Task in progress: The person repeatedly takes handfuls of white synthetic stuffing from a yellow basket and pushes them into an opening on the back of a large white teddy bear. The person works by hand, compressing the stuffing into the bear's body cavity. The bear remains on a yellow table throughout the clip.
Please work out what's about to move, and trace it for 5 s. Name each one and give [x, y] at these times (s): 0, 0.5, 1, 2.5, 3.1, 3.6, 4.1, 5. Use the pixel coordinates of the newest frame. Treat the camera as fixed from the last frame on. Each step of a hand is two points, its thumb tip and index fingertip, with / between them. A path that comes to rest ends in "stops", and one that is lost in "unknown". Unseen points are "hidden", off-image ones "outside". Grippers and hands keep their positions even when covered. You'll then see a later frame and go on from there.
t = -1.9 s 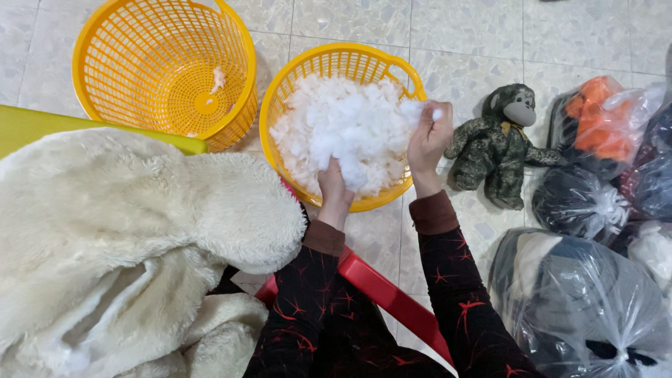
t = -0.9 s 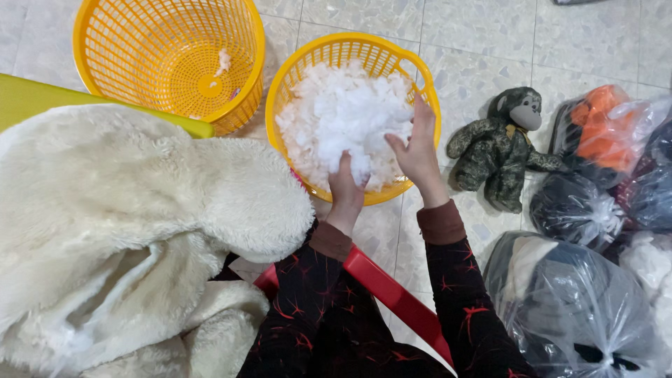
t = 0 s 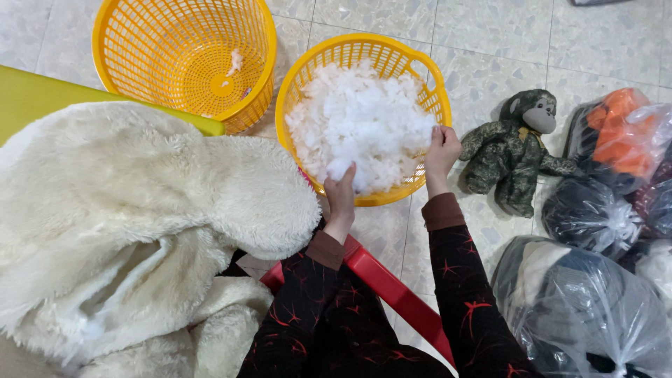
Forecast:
handful of white stuffing: [344, 166] [372, 160] [398, 164] [425, 173] [444, 172] [414, 170] hidden hidden
large white teddy bear: [126, 220] [126, 220] [126, 220] [126, 220] [126, 220] [126, 220] [126, 220] [56, 297]
left hand: [352, 165]/[350, 161] [365, 153]/[372, 145] [389, 161]/[390, 152] [388, 94]/[359, 76] [365, 148]/[348, 138] [405, 176]/[406, 171] [411, 234]/[404, 198] [91, 327]/[75, 294]
right hand: [434, 127]/[436, 127] [392, 159]/[396, 132] [410, 156]/[409, 148] [436, 162]/[432, 160] [450, 172]/[449, 163] [422, 174]/[421, 165] [403, 107]/[433, 80] [162, 286]/[136, 291]

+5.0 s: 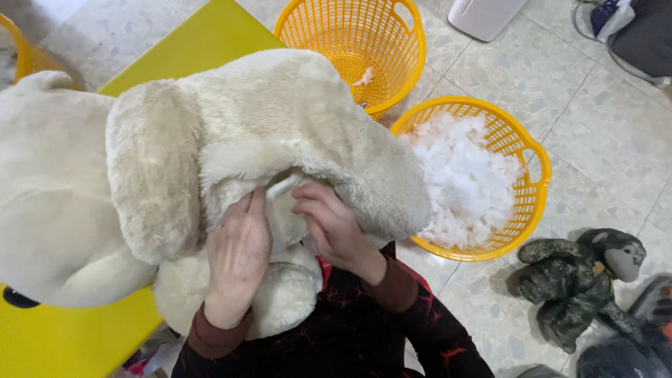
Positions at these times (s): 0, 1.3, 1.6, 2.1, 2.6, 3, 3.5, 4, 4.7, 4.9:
clump of white stuffing: hidden hidden hidden [289, 193] [319, 176] [299, 200] [524, 254] [540, 278] [486, 230] [486, 224]
large white teddy bear: [215, 178] [243, 180] [232, 182] [221, 185] [196, 170] [259, 149] stops
left hand: [256, 213]/[260, 183] [256, 220]/[247, 177] [249, 217]/[247, 176] [248, 209]/[246, 176] [228, 184]/[236, 147] [311, 162]/[323, 145] [520, 218]/[518, 204] [496, 226]/[491, 204] [476, 209]/[483, 210] [475, 206]/[487, 207]
right hand: [310, 215]/[300, 207] [265, 176]/[258, 149] [277, 178]/[269, 157] [306, 216]/[297, 201] [334, 193]/[330, 186] [329, 225]/[325, 211] [518, 274]/[528, 262] [526, 285]/[551, 278] [487, 253]/[507, 230] [517, 247]/[551, 236]

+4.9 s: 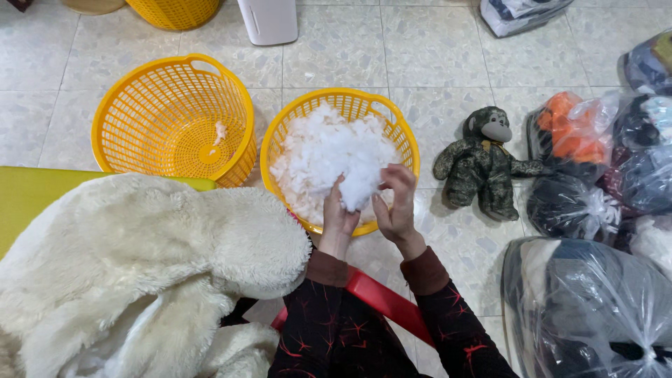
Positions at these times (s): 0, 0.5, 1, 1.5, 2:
clump of white stuffing: [359, 184] [354, 188] [343, 193] [338, 196] [341, 199]
left hand: [340, 178]/[350, 171] [358, 187]/[356, 178] [339, 191]/[336, 184] [339, 188]/[326, 183] [337, 195]/[338, 186]
right hand: [376, 193]/[383, 170] [372, 183]/[369, 175] [386, 139]/[395, 123] [355, 198]/[356, 196] [368, 178]/[371, 159]

